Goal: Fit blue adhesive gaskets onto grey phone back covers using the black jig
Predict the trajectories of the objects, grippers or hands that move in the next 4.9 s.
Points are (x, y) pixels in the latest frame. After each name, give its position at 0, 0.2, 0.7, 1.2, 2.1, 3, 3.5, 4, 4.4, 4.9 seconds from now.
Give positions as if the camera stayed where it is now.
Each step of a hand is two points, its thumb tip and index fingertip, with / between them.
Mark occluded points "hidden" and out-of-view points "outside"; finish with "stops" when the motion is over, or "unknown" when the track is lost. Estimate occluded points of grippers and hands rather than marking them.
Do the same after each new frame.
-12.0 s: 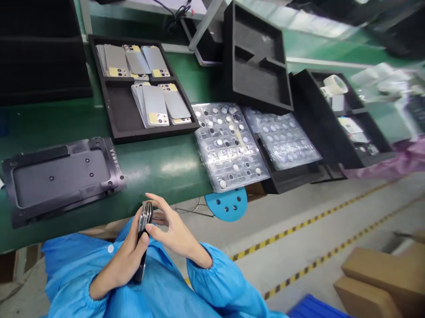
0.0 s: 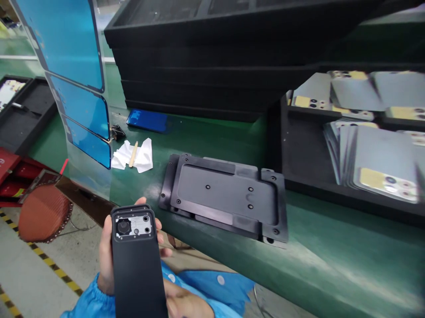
stack of phone back covers: (137, 265) (138, 261) (138, 249) (135, 266) (133, 267) (151, 261) (149, 260) (146, 255) (147, 250) (142, 241)
grey phone back cover: (139, 268) (141, 264) (149, 252) (195, 272) (189, 273) (232, 267) (202, 246) (200, 235) (198, 234) (195, 235)
left hand: (113, 215)/(143, 201) (110, 223)/(134, 200) (119, 228)/(130, 201) (123, 207)/(151, 207) (126, 207)/(153, 228) (129, 226)/(144, 202) (137, 234)/(152, 210) (137, 233)/(153, 210) (137, 232)/(151, 208) (131, 240)/(139, 208)
right hand: (170, 307)/(137, 291) (168, 280)/(159, 245) (143, 291)/(159, 229) outside/(164, 254) (180, 271)/(151, 253) (247, 312)/(178, 238) (258, 301)/(175, 228) (233, 277)/(187, 215) (234, 270)/(184, 217) (230, 262)/(178, 225)

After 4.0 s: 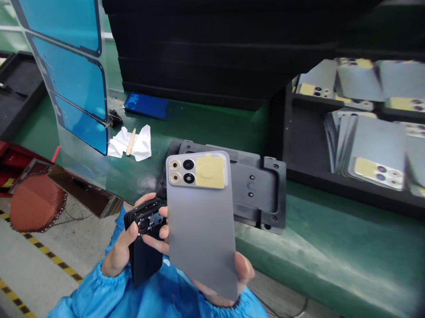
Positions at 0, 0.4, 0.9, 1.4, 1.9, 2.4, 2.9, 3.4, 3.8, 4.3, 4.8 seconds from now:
stack of phone back covers: (145, 244) (145, 239) (140, 229) (138, 227) (144, 240) (133, 254) (135, 255) (148, 253) stops
grey phone back cover: (201, 223) (200, 221) (196, 223) (192, 221) (209, 239) (232, 243) (223, 242) (244, 244) (230, 235) (227, 230) (230, 230)
left hand: (135, 222)/(151, 198) (135, 220)/(149, 196) (129, 229)/(137, 196) (129, 233)/(132, 197) (120, 208)/(137, 188) (134, 196)/(160, 193) (135, 196)/(164, 195) (135, 215)/(156, 200) (141, 217)/(161, 202) stops
right hand: (237, 263)/(188, 203) (238, 257)/(185, 204) (234, 248)/(178, 212) (226, 242)/(180, 205) (247, 293)/(188, 217) (233, 268)/(186, 222) (216, 257)/(180, 226) (237, 269)/(187, 220) (275, 317)/(203, 211) (264, 287)/(203, 210) (281, 282)/(209, 211)

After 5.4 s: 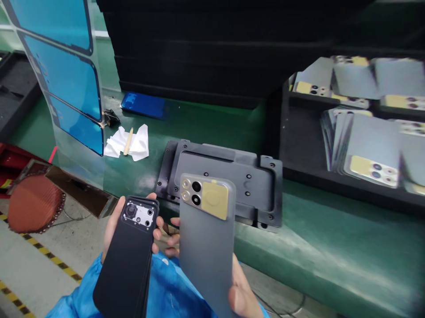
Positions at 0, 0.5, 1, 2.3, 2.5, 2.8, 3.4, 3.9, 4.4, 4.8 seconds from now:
stack of phone back covers: (127, 257) (128, 257) (129, 257) (124, 257) (125, 255) (133, 251) (132, 245) (115, 257) (117, 258) (119, 257)
grey phone back cover: (207, 244) (200, 244) (197, 242) (196, 241) (196, 241) (177, 235) (155, 244) (191, 254) (186, 254) (184, 253)
left hand: (128, 198)/(154, 198) (131, 198)/(156, 200) (131, 198)/(155, 198) (134, 198)/(153, 202) (131, 198)/(152, 199) (108, 202)/(131, 188) (106, 202)/(128, 188) (121, 197)/(144, 194) (123, 195)/(145, 201) (124, 196)/(146, 215)
right hand: (242, 302)/(179, 220) (235, 304)/(176, 223) (231, 301)/(177, 224) (228, 296)/(175, 222) (226, 294)/(175, 222) (171, 278)/(178, 216) (155, 293)/(156, 229) outside/(168, 238) outside/(161, 234) (216, 317)/(163, 234)

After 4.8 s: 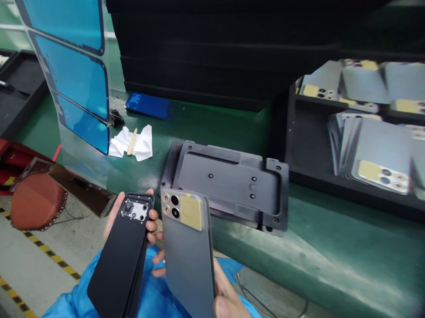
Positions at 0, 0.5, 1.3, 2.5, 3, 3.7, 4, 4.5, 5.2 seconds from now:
stack of phone back covers: (122, 255) (125, 255) (122, 249) (133, 239) (133, 239) (134, 240) (134, 240) (131, 242) (135, 248)
grey phone back cover: (188, 254) (188, 253) (192, 249) (176, 245) (170, 242) (167, 244) (166, 245) (160, 240) (168, 249)
left hand: (127, 195)/(149, 214) (130, 193)/(151, 217) (113, 190)/(139, 188) (113, 200)/(125, 186) (117, 201)/(122, 187) (126, 202)/(122, 189) (126, 203)/(124, 187) (111, 200)/(131, 181) (113, 197)/(134, 186)
right hand: outside/(167, 234) (218, 313)/(168, 236) (220, 297)/(178, 231) (190, 279)/(171, 223) (181, 273)/(166, 219) (178, 272)/(163, 221) (175, 272)/(162, 220) (154, 280)/(161, 224) (175, 301)/(162, 232)

